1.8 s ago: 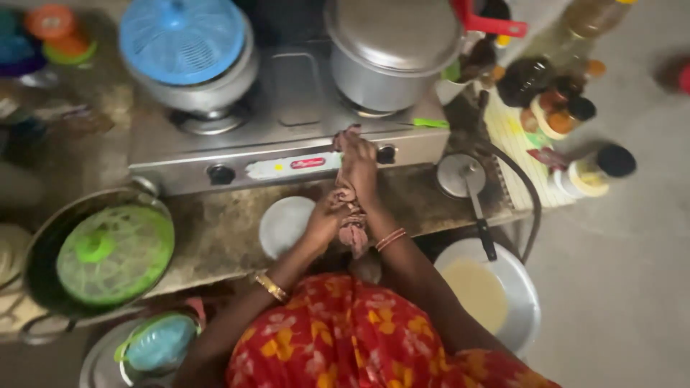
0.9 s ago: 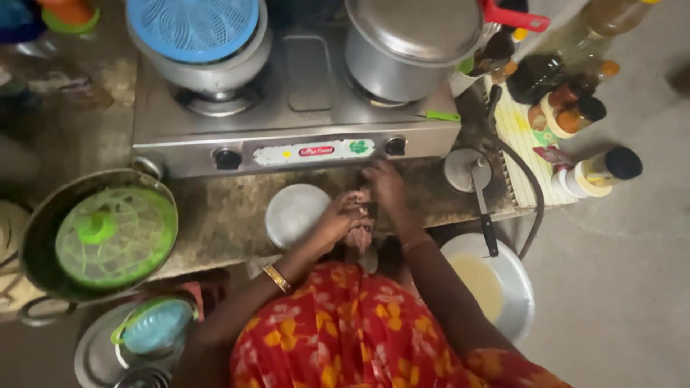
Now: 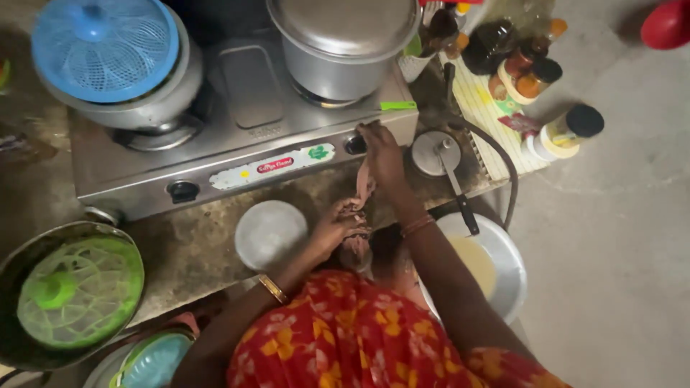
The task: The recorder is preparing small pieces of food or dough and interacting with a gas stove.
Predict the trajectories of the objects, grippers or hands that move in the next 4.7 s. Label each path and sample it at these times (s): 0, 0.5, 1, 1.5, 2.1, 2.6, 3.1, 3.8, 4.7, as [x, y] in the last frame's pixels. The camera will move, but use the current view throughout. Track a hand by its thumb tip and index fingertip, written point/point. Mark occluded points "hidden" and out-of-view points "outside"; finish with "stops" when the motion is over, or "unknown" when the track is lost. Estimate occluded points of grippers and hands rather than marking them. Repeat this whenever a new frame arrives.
pinkish-brown cloth rag: [361, 202] [360, 203] [343, 202] [332, 196] [320, 175] [272, 161] [254, 166] [219, 214] [230, 204]
left hand: [358, 220]/[359, 203] [356, 221]/[356, 204] [357, 222]/[357, 208] [338, 230]/[338, 213] [303, 174]/[291, 157] [262, 186]/[251, 161] [260, 186]/[240, 164] [228, 212]/[216, 202] [229, 201]/[210, 195]
right hand: [369, 142]/[360, 128] [372, 151]/[371, 136] [343, 173]/[343, 155] [340, 158]/[344, 147] [333, 144]/[327, 129] [291, 171]/[263, 163] [247, 142]/[244, 115] [206, 193]/[174, 180] [396, 119]/[393, 108]

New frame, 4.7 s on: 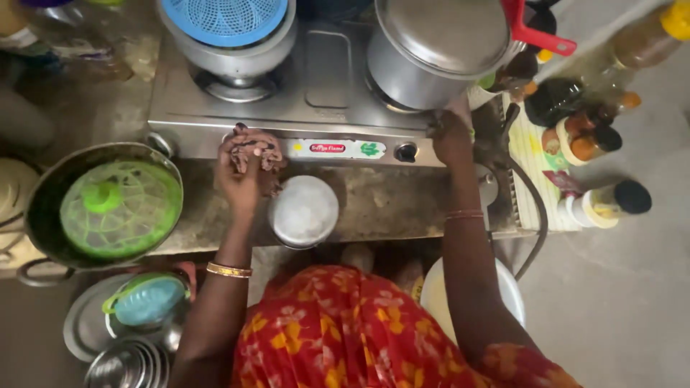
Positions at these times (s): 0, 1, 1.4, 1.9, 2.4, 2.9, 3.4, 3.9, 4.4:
pinkish-brown cloth rag: [257, 154] [208, 156] [207, 151] [208, 155] [211, 156] [206, 152] [202, 144] [197, 139] [192, 151]
small green-handled knife: hidden [220, 122] [215, 123] [232, 66] [236, 65] [245, 89] [254, 125] [240, 132] [249, 141]
left hand: [257, 151]/[241, 139] [210, 154]/[194, 138] [204, 149]/[191, 137] [207, 152]/[190, 141] [207, 153]/[189, 141] [206, 149]/[193, 138] [198, 140]/[183, 131] [193, 140]/[182, 128] [192, 144]/[186, 135]
right hand: [435, 129]/[437, 118] [243, 120]/[235, 115] [245, 122]/[232, 115] [224, 103]/[224, 99] [225, 113]/[226, 113] [223, 117]/[221, 110] [261, 129]/[254, 126] [245, 135]/[243, 132] [261, 141]/[252, 142]

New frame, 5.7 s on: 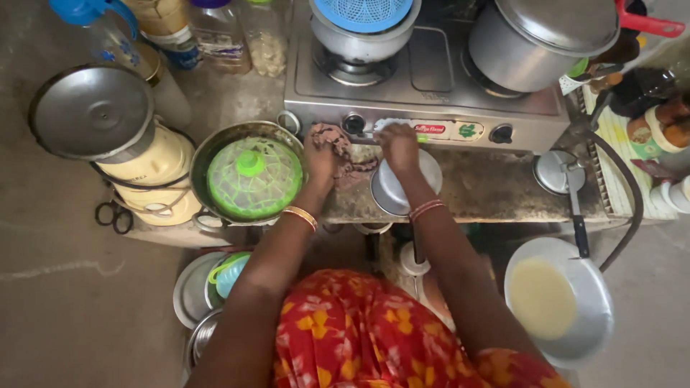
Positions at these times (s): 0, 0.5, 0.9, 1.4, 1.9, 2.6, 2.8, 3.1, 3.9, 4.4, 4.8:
pinkish-brown cloth rag: [332, 142] [328, 119] [351, 106] [330, 133] [350, 121] [356, 150] [358, 152] [353, 157] [328, 155] [337, 171] [348, 168]
small green-handled knife: [415, 138] [408, 96] [426, 99] stops
small lidded steel saucepan: [405, 181] [405, 181] [405, 181] [405, 181] [405, 181] [405, 181] [405, 181] [405, 181] [405, 181] [405, 181] [439, 187]
left hand: [330, 140]/[320, 124] [326, 123]/[316, 104] [333, 107]/[330, 94] [333, 145]/[329, 139] [335, 125]/[329, 110] [350, 155]/[341, 142] [358, 162]/[355, 148] [343, 160]/[349, 156] [331, 169]/[337, 169] [339, 169]/[331, 152] [349, 161]/[344, 153]
right hand: [374, 135]/[376, 136] [404, 100]/[405, 96] [365, 103]/[363, 92] [328, 132]/[322, 130] [367, 117]/[361, 104] [380, 133]/[379, 124] [373, 128]/[374, 113] [359, 132]/[377, 117] [329, 149]/[336, 138] [340, 159]/[339, 148] [381, 165]/[382, 155]

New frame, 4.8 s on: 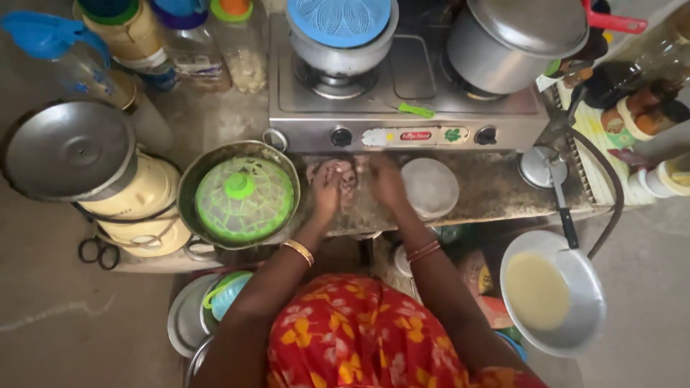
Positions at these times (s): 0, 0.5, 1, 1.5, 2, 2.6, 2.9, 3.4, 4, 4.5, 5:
pinkish-brown cloth rag: [336, 176] [334, 154] [338, 147] [343, 146] [330, 163] [328, 164] [348, 129] [350, 150] [390, 141] [404, 140] [258, 75]
small lidded steel saucepan: [428, 189] [424, 173] [424, 173] [424, 173] [424, 173] [424, 173] [424, 173] [424, 173] [422, 187] [417, 190] [421, 162]
left hand: [336, 169]/[331, 161] [315, 139]/[322, 135] [328, 144]/[324, 125] [328, 135]/[334, 115] [335, 162]/[332, 149] [331, 182]/[328, 165] [332, 160]/[323, 142] [355, 163]/[336, 139] [396, 203]/[382, 181] [394, 189]/[375, 175] [270, 79]/[268, 74]
right hand: [369, 170]/[369, 160] [347, 153]/[348, 145] [357, 143]/[355, 127] [355, 147]/[353, 130] [352, 147]/[354, 140] [341, 179]/[332, 168] [354, 139]/[349, 118] [354, 154]/[361, 140] [404, 140]/[402, 134] [405, 144]/[407, 132] [304, 98]/[293, 89]

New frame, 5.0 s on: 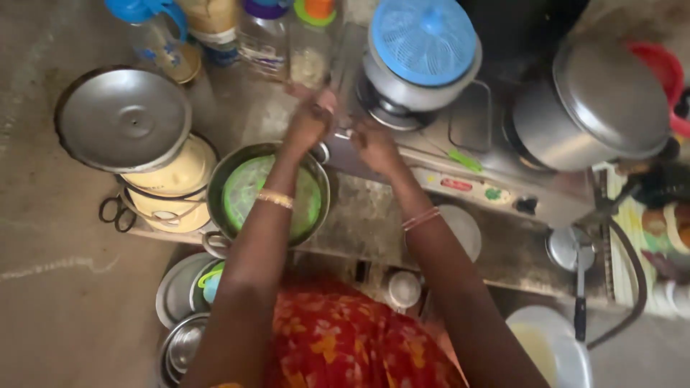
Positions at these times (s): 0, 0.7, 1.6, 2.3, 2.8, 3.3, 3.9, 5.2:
pinkish-brown cloth rag: [318, 100] [338, 91] [350, 45] [309, 91] [332, 71] [314, 107] [329, 59] [454, 113]
small green-handled knife: [459, 157] [459, 157] [459, 157] [459, 157] [459, 157] [459, 157] [459, 157] [455, 177]
small orange container: [318, 6] [318, 6] [318, 6] [318, 6] [318, 6] [283, 116] [279, 109] [307, 5]
left hand: [328, 107]/[328, 101] [335, 93]/[332, 68] [352, 72]/[356, 54] [320, 126]/[307, 93] [340, 100]/[334, 85] [291, 88]/[293, 73] [288, 98]/[284, 83] [442, 184]/[457, 162]
right hand: [355, 136]/[348, 124] [337, 115]/[337, 109] [348, 116]/[341, 114] [307, 86]/[308, 69] [348, 80]/[343, 68] [304, 116]/[307, 97] [312, 72]/[333, 46] [443, 113]/[452, 93]

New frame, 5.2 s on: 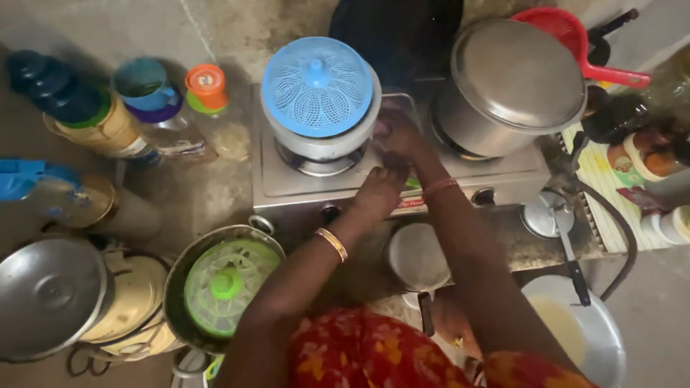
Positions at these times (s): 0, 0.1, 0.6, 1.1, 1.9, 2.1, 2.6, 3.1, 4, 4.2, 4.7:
pinkish-brown cloth rag: [384, 129] [376, 142] [342, 179] [398, 155] [376, 137] [395, 150] [400, 118] [394, 145] [439, 163] stops
small green-handled knife: [411, 183] [407, 180] [342, 196] [290, 199] [343, 192] [347, 188] [356, 179] [364, 171] [677, 132] [671, 93] hidden
left hand: [400, 200]/[405, 173] [396, 192]/[401, 183] [332, 200]/[348, 180] [295, 188]/[290, 179] [330, 228]/[343, 199] [364, 203]/[358, 180] [398, 187]/[381, 158] [364, 199]/[365, 180] [535, 204]/[549, 185] [576, 198]/[582, 171] [541, 180]/[552, 157]
right hand: [375, 134]/[375, 111] [380, 155]/[373, 130] [337, 193]/[334, 184] [387, 168]/[393, 153] [368, 139]/[375, 125] [392, 165]/[388, 155] [400, 125]/[401, 112] [399, 152]/[394, 144] [682, 129]/[681, 127] [667, 93]/[667, 100] [621, 74]/[619, 79]

